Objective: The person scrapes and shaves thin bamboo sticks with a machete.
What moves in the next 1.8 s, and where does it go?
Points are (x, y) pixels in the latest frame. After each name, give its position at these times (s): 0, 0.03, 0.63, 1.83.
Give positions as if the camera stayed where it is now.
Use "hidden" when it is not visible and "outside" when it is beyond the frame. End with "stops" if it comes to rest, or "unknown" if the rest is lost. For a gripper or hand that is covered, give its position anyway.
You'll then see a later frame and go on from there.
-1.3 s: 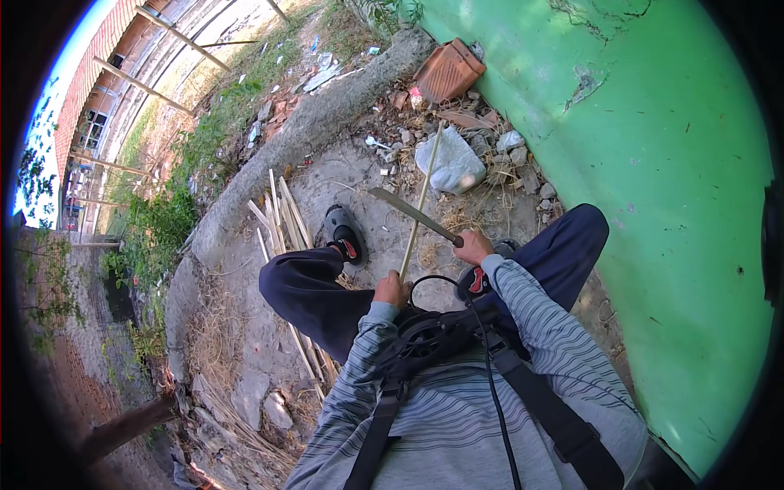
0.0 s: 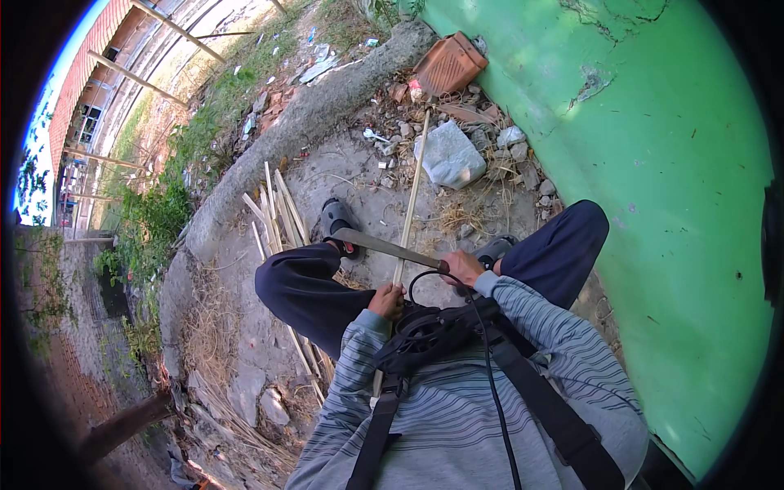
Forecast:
machete: (396, 251) (393, 256) (406, 227) (386, 259)

